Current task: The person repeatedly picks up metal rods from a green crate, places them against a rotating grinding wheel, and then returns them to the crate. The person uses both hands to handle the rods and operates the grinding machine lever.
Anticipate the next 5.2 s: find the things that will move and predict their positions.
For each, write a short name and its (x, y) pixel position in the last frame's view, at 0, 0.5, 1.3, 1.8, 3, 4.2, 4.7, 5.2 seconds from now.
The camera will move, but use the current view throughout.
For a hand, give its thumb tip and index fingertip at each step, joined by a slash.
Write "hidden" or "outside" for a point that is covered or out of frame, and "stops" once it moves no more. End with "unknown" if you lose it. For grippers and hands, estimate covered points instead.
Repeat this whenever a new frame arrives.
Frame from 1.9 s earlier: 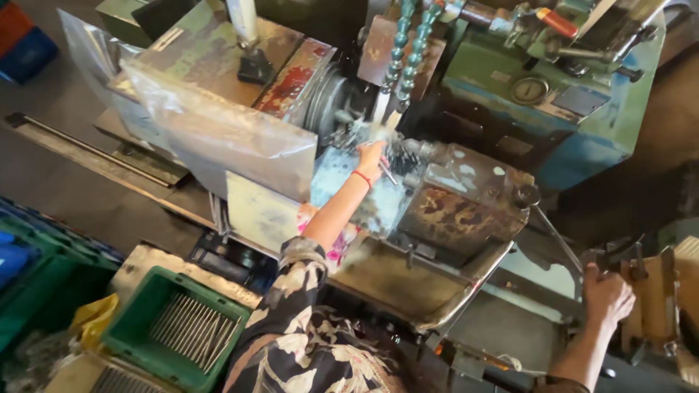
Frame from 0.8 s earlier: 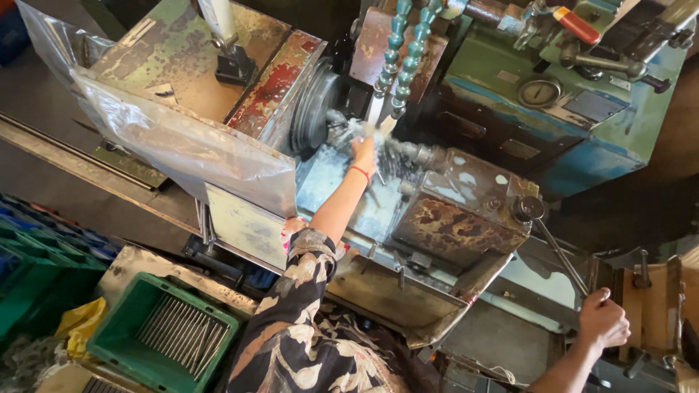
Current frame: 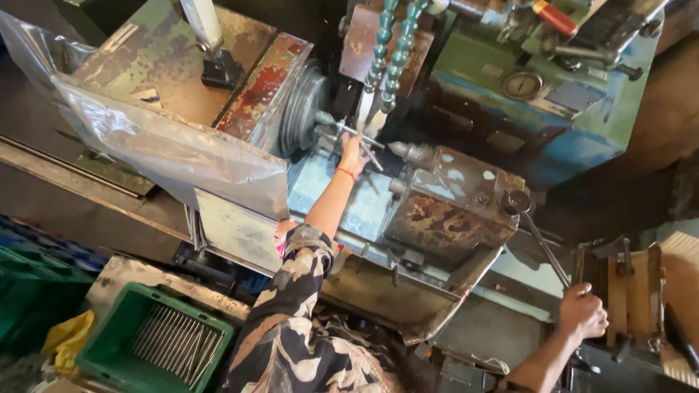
long steel machine lever: (548, 255) (555, 248) (550, 248) (565, 263) stops
steel rod: (360, 135) (379, 140) (345, 134) (343, 137) outside outside outside outside
steel rod: (370, 156) (374, 135) (349, 130) (352, 124) (230, 264) hidden hidden hidden
small metal clamp collar: (341, 127) (361, 117) (323, 125) (324, 125) outside outside outside outside
small metal clamp collar: hidden (356, 120) (331, 123) (332, 118) hidden hidden hidden hidden
left hand: (365, 119)/(353, 113) (388, 115)/(373, 108) (350, 111)/(330, 105) (340, 102)/(327, 106) outside outside outside outside
right hand: (591, 276)/(584, 299) (602, 266)/(592, 283) (594, 263)/(579, 289) (595, 292)/(584, 309) outside outside outside outside

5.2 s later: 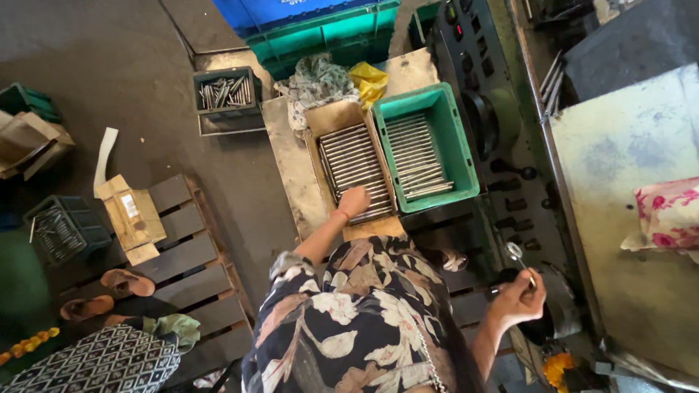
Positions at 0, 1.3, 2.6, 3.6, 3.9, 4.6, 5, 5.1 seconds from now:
steel rod: (362, 203) (473, 234) (488, 252) (475, 289) (473, 294) (419, 218) (574, 237) (613, 242)
small metal clamp collar: (513, 251) (495, 223) (504, 248) (528, 283) (523, 289) (418, 198) (611, 210) (660, 220)
small metal key wrench: (525, 272) (509, 246) (510, 279) (533, 315) (515, 316) (506, 314) (681, 346) outside
left hand: (374, 190)/(368, 195) (485, 235)/(501, 215) (520, 272)/(514, 261) (542, 300)/(534, 291) (535, 304)/(524, 298) (430, 175)/(421, 193) (630, 203)/(610, 207) (680, 217)/(669, 215)
right hand: (527, 271)/(528, 270) (509, 250)/(509, 241) (506, 276)/(516, 275) (525, 317)/(503, 323) (501, 319)/(492, 329) (502, 301)/(498, 315) (686, 339)/(674, 352) outside

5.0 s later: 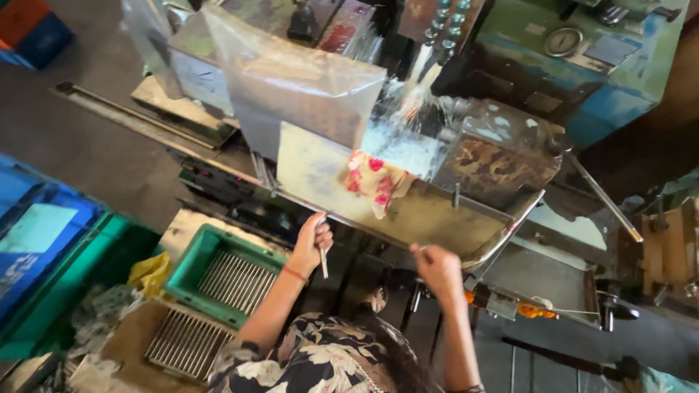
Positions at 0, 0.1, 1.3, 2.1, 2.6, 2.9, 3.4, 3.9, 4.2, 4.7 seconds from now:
long steel machine lever: (605, 198) (605, 198) (604, 176) (605, 171) (608, 166) (608, 161) (608, 158) (601, 161) (606, 159) (596, 166)
steel rod: hidden hidden hidden (431, 73) (433, 81) (446, 68) (428, 79) (421, 74) (422, 73) (432, 72)
steel rod: (323, 253) (336, 240) (422, 118) (422, 115) (427, 108) (438, 82) (422, 91) (418, 87) (419, 86) (423, 91)
small metal clamp collar: (321, 222) (342, 205) hidden hidden hidden (437, 42) (421, 59) (417, 55) (417, 56) hidden
small metal clamp collar: hidden hidden hidden (418, 58) (425, 57) (433, 45) (416, 61) (409, 59) (409, 60) (423, 37)
small metal key wrench: (421, 252) (457, 234) hidden hidden hidden hidden hidden hidden hidden hidden
left hand: (323, 209)/(319, 220) (345, 195)/(342, 198) (445, 54)/(438, 58) (444, 55)/(434, 49) (450, 50)/(443, 50) (463, 40)/(447, 33) (443, 49)/(425, 48) (435, 44)/(415, 44) (435, 43)/(413, 44) (447, 38)/(438, 50)
right hand: (415, 247)/(425, 257) (449, 231)/(455, 238) (651, 175)/(638, 196) (651, 176)/(636, 197) (654, 175)/(642, 193) (656, 173)/(642, 188) (658, 171)/(641, 190) (639, 182)/(629, 202) (643, 186)/(634, 203) (531, 265)/(528, 273)

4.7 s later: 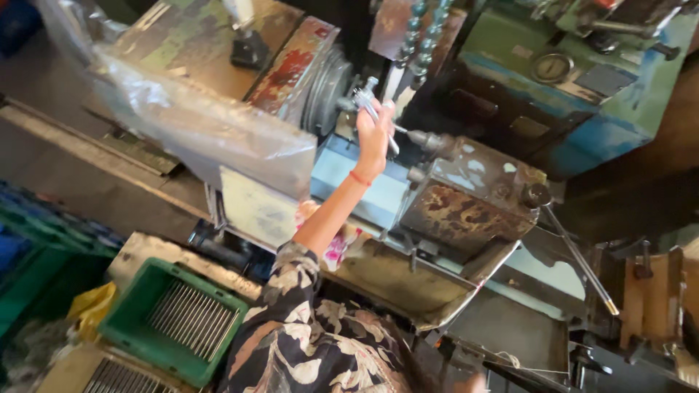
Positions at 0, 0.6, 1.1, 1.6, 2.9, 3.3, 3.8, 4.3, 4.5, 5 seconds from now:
steel rod: (381, 129) (234, 276) (159, 346) (130, 387) (180, 377) (180, 377) (180, 377) hidden hidden hidden
small metal clamp collar: (363, 97) (222, 283) (133, 364) outside outside outside outside outside outside outside
small metal key wrench: hidden hidden (159, 373) outside outside outside outside outside outside outside
left hand: (391, 100)/(381, 113) (237, 283)/(226, 285) (152, 349)/(146, 374) outside outside outside outside outside outside outside
right hand: (488, 345)/(483, 351) (411, 361)/(406, 360) (160, 361)/(158, 373) (128, 389)/outside outside outside outside outside outside outside

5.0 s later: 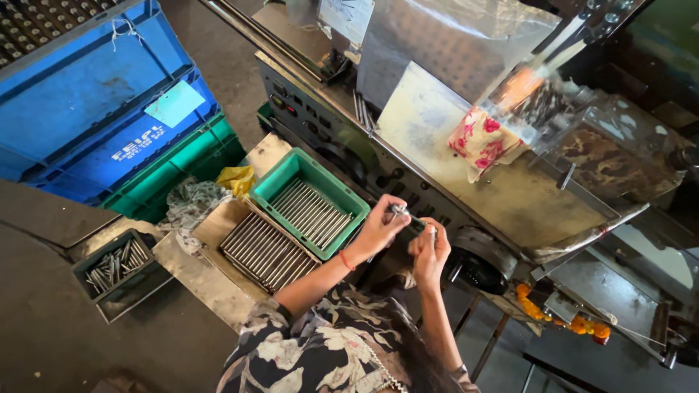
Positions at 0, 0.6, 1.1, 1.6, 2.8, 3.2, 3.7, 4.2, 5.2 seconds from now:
steel rod: (390, 218) (374, 233) (407, 229) (422, 249) (390, 239) (402, 236) (427, 230) (506, 181) (550, 82)
small metal clamp collar: (396, 210) (398, 205) (415, 224) (437, 214) (428, 219) (439, 209) (471, 191) (574, 128) hidden
small metal key wrench: (422, 224) (416, 224) (438, 249) (440, 240) (439, 248) (454, 235) (487, 225) (574, 171) hidden
left hand: (406, 217)/(402, 206) (413, 212)/(407, 214) (434, 235)/(426, 229) (460, 219)/(452, 215) (437, 232)/(433, 233) (450, 218)/(447, 218) (486, 200)/(478, 199) (587, 137)/(581, 138) (599, 28)/(591, 17)
right hand: (431, 228)/(421, 224) (416, 226)/(421, 223) (435, 247)/(436, 237) (421, 248)/(410, 254) (429, 258)/(425, 269) (450, 240)/(431, 249) (485, 225)/(468, 239) (564, 171)/(564, 186) outside

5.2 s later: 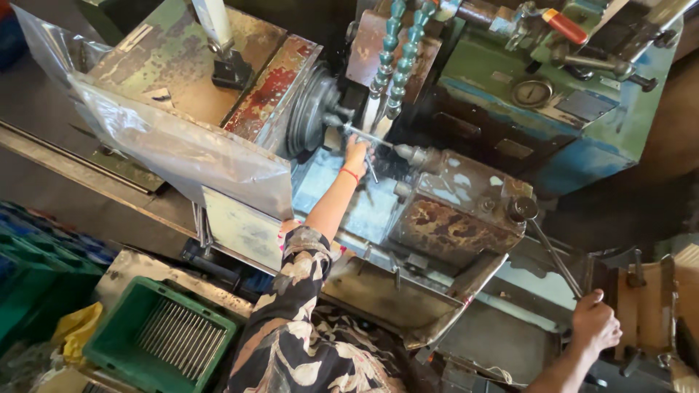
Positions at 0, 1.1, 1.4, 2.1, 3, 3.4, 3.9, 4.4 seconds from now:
long steel machine lever: (558, 262) (566, 259) (564, 259) (561, 259) (567, 280) (567, 280) hidden hidden
steel rod: (369, 136) (367, 142) (360, 139) (355, 140) (350, 180) (250, 278) (177, 376) outside
steel rod: (370, 167) (374, 141) (369, 139) (368, 134) (369, 144) (369, 144) hidden hidden
small metal clamp collar: (348, 129) (349, 129) (340, 130) (331, 138) (337, 146) (249, 274) (150, 366) outside
small metal clamp collar: hidden (355, 128) (348, 126) (344, 124) (322, 150) (310, 164) hidden hidden
flat metal snap gauge: hidden hidden hidden hidden hidden hidden (330, 314) outside
left hand: (375, 130)/(366, 117) (377, 118)/(360, 117) (363, 114)/(349, 114) (346, 110)/(340, 114) (354, 151)/(357, 156) (269, 272)/(261, 284) (138, 345)/(146, 345) outside
right hand: (601, 284)/(592, 308) (622, 283)/(601, 300) (623, 283)/(601, 299) (596, 280)/(595, 296) (447, 371)/(438, 379) (441, 328)/(444, 328) (328, 320)/(329, 318) outside

